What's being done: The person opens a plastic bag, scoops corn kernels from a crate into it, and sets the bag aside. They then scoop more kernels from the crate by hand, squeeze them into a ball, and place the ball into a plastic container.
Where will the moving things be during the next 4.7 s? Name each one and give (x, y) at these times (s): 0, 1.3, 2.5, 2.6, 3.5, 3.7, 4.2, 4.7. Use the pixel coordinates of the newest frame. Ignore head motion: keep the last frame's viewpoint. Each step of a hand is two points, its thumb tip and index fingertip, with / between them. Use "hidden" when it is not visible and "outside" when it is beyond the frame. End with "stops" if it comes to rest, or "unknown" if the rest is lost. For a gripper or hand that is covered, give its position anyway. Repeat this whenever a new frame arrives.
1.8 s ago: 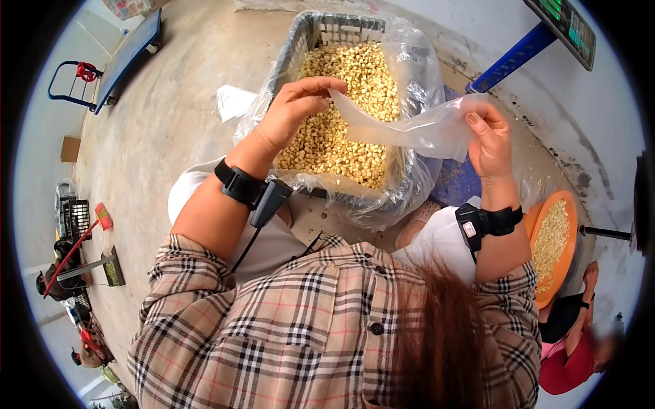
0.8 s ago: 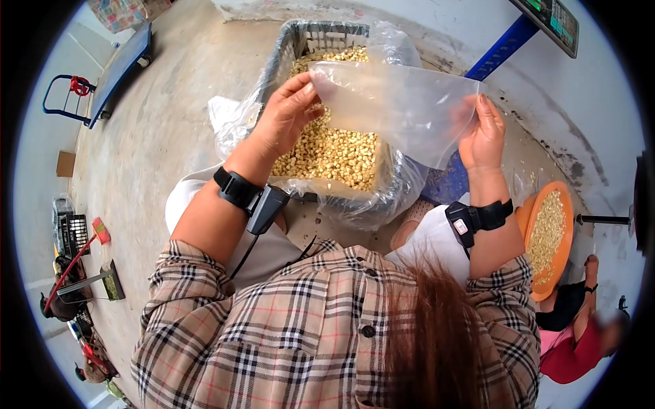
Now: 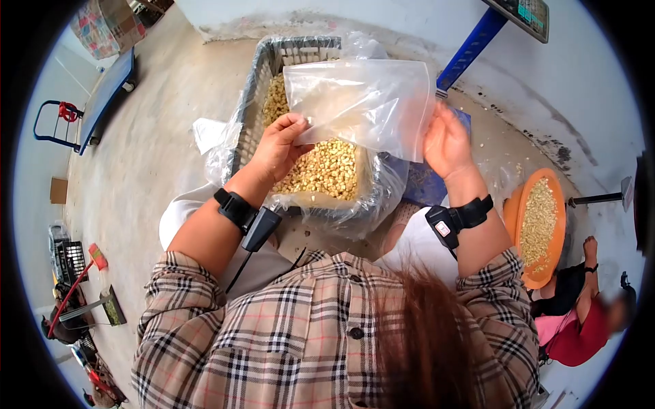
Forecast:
clear plastic zip bag: (360, 104) (356, 80) (380, 116) (383, 115) (321, 100) (310, 110) (319, 114) (308, 136)
left hand: (302, 120)/(302, 121) (298, 119)/(297, 95) (329, 141)/(337, 96) (325, 140)/(332, 95) (292, 94)/(298, 99) (284, 91)/(290, 97) (301, 106)/(309, 105) (318, 132)/(315, 101)
right hand: (438, 103)/(417, 95) (430, 113)/(427, 117) (397, 62)/(394, 63) (404, 62)/(401, 62) (393, 75)/(408, 49) (348, 158)/(333, 133) (358, 110)/(359, 110) (344, 137)/(332, 129)

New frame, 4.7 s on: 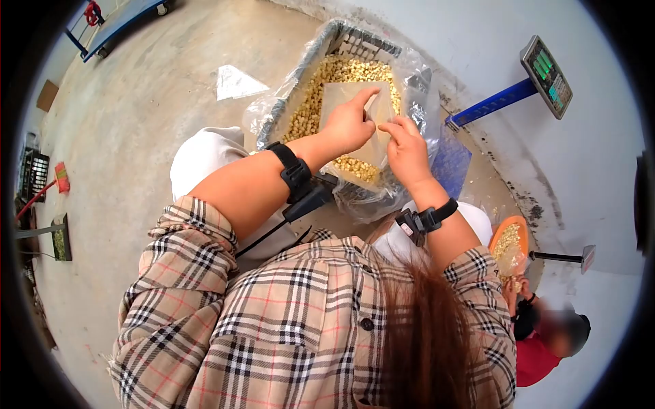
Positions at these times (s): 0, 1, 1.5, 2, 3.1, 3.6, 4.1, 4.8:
clear plastic zip bag: (358, 123) (384, 121) (458, 115) (494, 154) (434, 170) (439, 172) (450, 155) (450, 155)
left hand: (369, 123)/(377, 93) (346, 127)/(359, 105) (396, 130)/(416, 107) (367, 133)/(390, 116) (355, 151)/(370, 136) (359, 152)/(372, 138) (355, 117)/(356, 110) (330, 133)/(332, 121)
right hand: (393, 137)/(385, 126) (402, 137)/(399, 118) (481, 133)/(485, 115) (502, 173)/(508, 158) (429, 177)/(429, 162) (426, 184)/(423, 170) (389, 131)/(386, 114) (342, 133)/(341, 118)

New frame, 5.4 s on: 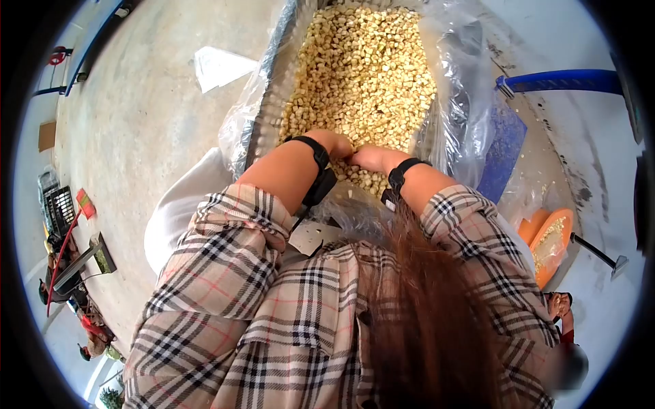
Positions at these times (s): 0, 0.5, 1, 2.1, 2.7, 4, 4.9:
handful of yellow corn kernels: (351, 153) (357, 146) (368, 108) hidden (378, 105) (396, 108) hidden
left hand: (347, 155)/(339, 159) (355, 125)/(352, 139) (358, 74)/(388, 79) (370, 92)/(386, 102) (378, 76)/(399, 82) (389, 64)/(397, 67) (383, 90)/(408, 87)
right hand: (345, 163)/(356, 163) (356, 128)/(354, 133) (380, 103)/(381, 82) (354, 142)/(369, 124) (374, 116)/(380, 102) (435, 79)/(391, 68) (377, 121)/(388, 104)

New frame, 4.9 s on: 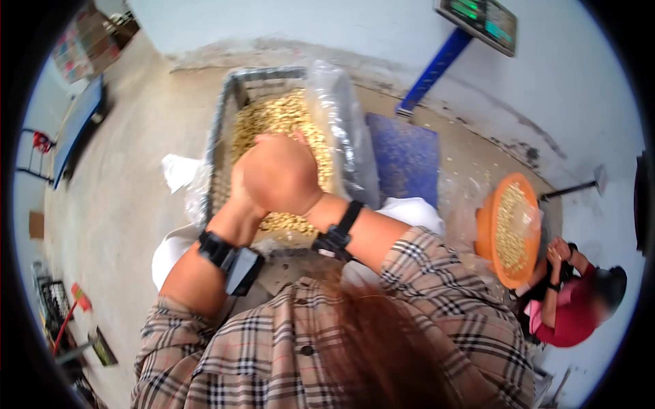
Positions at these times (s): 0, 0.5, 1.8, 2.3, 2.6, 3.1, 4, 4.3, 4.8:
handful of yellow corn kernels: hidden hidden (269, 189) (270, 188) (271, 188) (275, 178) (283, 159) (286, 158) (264, 162)
left hand: (267, 153)/(280, 145) (248, 135)/(287, 144) (268, 148)/(278, 153) (267, 151)/(277, 154) (267, 153)/(278, 154) (279, 156)/(295, 155) (292, 156)/(286, 137) (297, 160)/(283, 125) (244, 137)/(271, 133)
right hand: (257, 170)/(258, 158) (256, 177)/(258, 170) (257, 182)/(257, 174) (256, 181)/(257, 178) (256, 182)/(257, 175) (257, 180)/(256, 171) (298, 133)/(273, 136) (300, 130)/(268, 131) (259, 156)/(257, 143)

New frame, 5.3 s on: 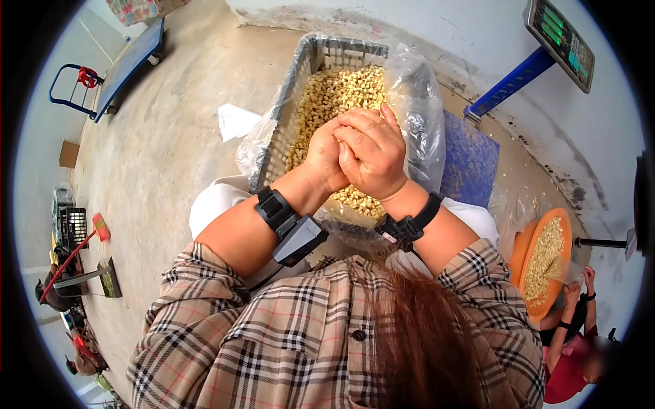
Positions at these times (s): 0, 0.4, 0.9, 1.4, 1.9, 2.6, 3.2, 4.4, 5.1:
handful of yellow corn kernels: hidden hidden hidden hidden hidden hidden hidden (353, 136) (379, 125)
left hand: (341, 109)/(366, 112) (343, 103)/(381, 122) (370, 117)/(386, 132) (365, 119)/(375, 129) (362, 118)/(367, 126) (356, 119)/(365, 129) (356, 115)/(368, 127) (333, 106)/(358, 108) (378, 122)/(374, 94)
right hand: (344, 142)/(341, 132) (346, 146)/(347, 139) (351, 149)/(355, 148) (349, 148)/(348, 144) (349, 145)/(358, 152) (347, 146)/(356, 155) (349, 144)/(356, 153) (352, 131)/(360, 91) (402, 109)/(373, 104)

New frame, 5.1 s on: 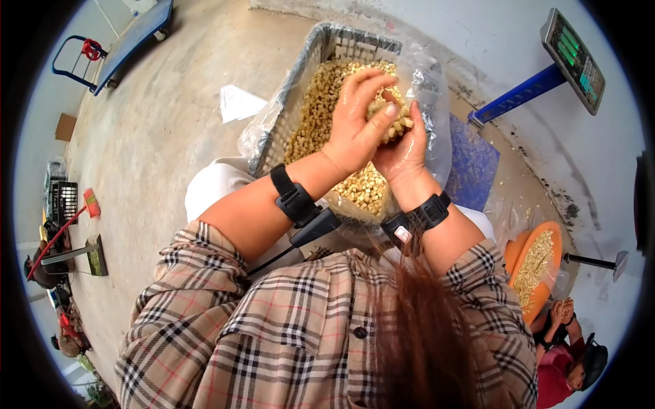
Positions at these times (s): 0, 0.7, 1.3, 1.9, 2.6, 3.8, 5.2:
handful of yellow corn kernels: (391, 115) hidden hidden hidden hidden (358, 140) (369, 120)
left hand: (393, 109)/(391, 82) (352, 92)/(383, 101) (383, 114)/(393, 126) (370, 101)/(380, 113) (372, 100)/(382, 110) (352, 95)/(380, 111) (357, 86)/(379, 89)
right hand: (414, 102)/(385, 94) (357, 125)/(354, 110) (364, 142)/(368, 138) (359, 131)/(363, 134) (358, 129)/(365, 135) (355, 138)/(356, 128) (370, 112)/(369, 94)

